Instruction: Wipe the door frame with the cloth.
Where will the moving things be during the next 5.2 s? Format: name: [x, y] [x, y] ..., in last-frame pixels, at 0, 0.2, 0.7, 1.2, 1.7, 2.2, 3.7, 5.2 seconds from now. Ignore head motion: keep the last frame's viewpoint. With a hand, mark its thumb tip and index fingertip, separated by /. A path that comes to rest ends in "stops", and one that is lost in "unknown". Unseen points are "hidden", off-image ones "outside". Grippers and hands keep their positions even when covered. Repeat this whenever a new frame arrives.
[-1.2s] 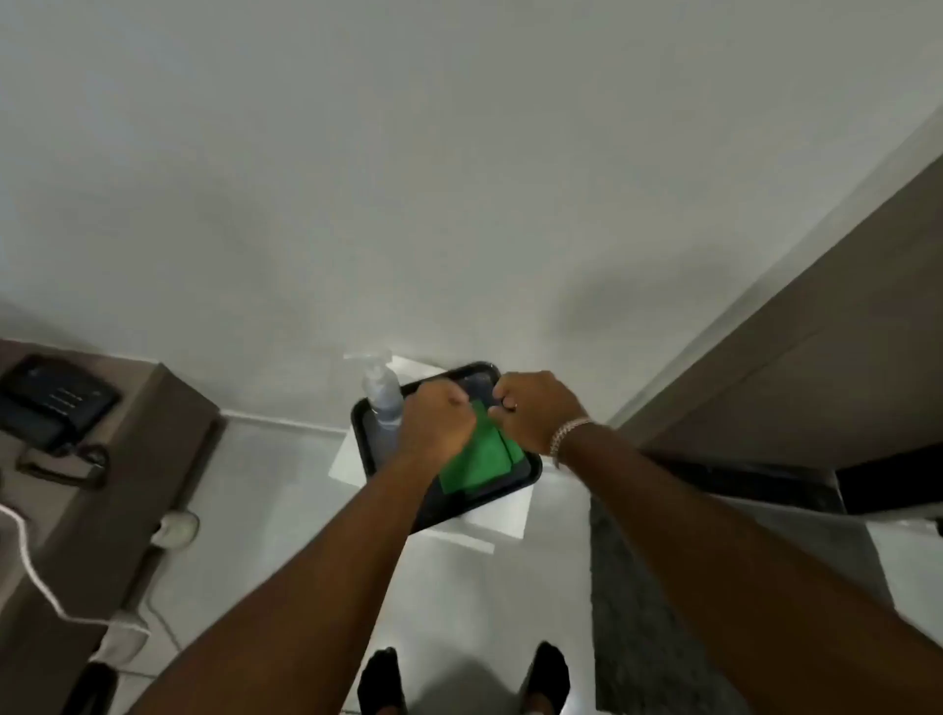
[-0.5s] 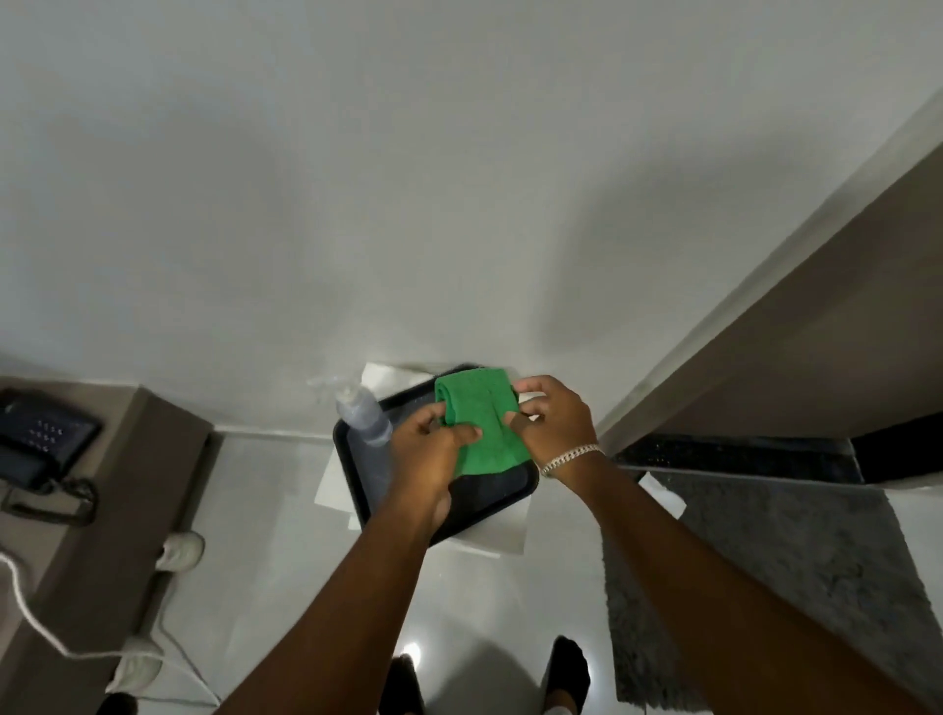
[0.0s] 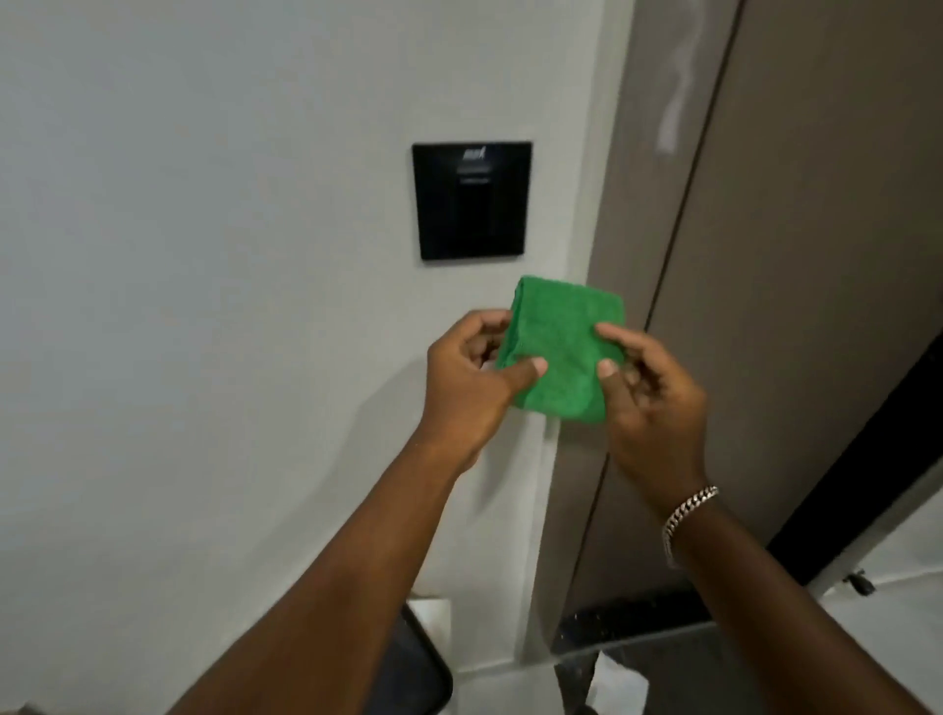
folded green cloth: [564, 348] [661, 193] [688, 99] [673, 140] outside outside outside outside
left hand: [542, 370]/[524, 326] [631, 227]/[599, 162] [552, 65]/[597, 23] outside outside outside outside outside
right hand: [602, 368]/[601, 334] [698, 233]/[698, 194] [623, 114]/[684, 52] [592, 185]/[644, 100] [617, 38]/outside outside outside outside

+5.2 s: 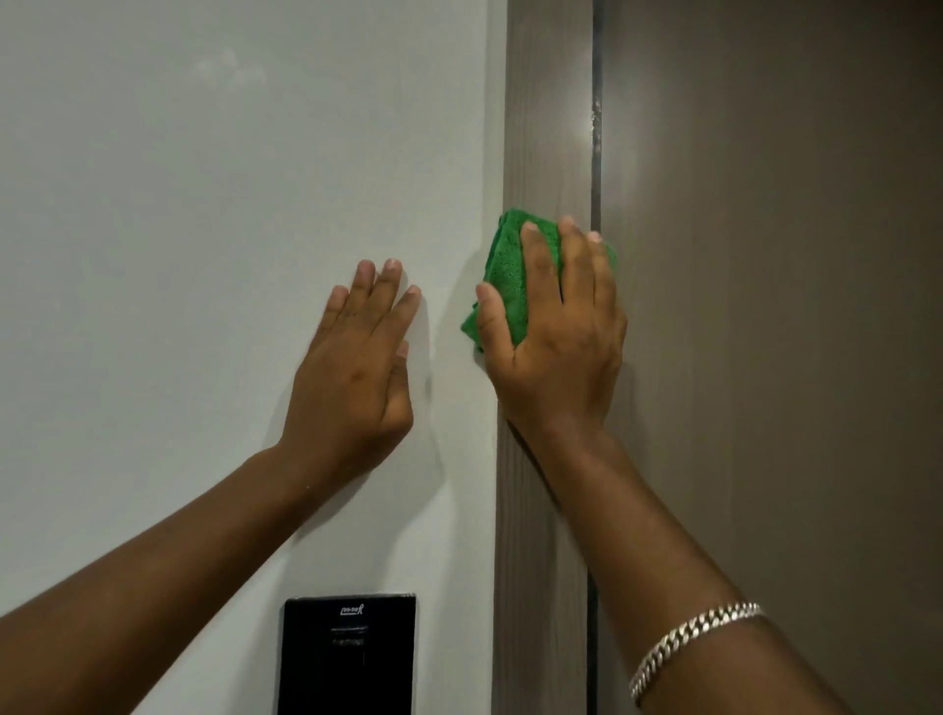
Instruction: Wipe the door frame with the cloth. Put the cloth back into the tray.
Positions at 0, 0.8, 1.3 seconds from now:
folded green cloth: [533, 282] [545, 571] outside
left hand: [403, 347]/[406, 286] [505, 587]/[499, 506] outside
right hand: [493, 289]/[539, 234] [527, 631]/[548, 497] outside

